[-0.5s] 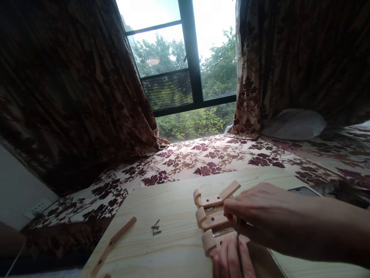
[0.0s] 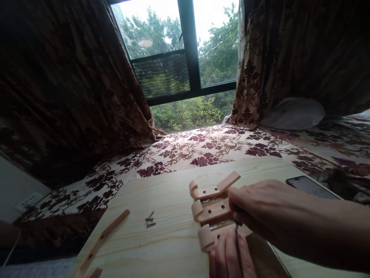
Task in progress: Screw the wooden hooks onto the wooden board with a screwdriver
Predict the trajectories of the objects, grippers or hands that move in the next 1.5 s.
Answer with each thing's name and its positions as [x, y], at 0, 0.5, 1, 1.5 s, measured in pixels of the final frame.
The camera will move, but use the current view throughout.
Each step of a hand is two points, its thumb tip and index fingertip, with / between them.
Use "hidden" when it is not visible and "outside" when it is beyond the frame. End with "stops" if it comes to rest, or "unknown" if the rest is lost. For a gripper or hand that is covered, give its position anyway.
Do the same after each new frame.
left hand: [229, 252]/[242, 237] [260, 272]/[241, 237] [277, 274]/[243, 237] outside/[242, 237]
right hand: [256, 216]/[248, 224] [246, 217]/[250, 223] [247, 220]/[248, 227] [246, 214]/[249, 219]

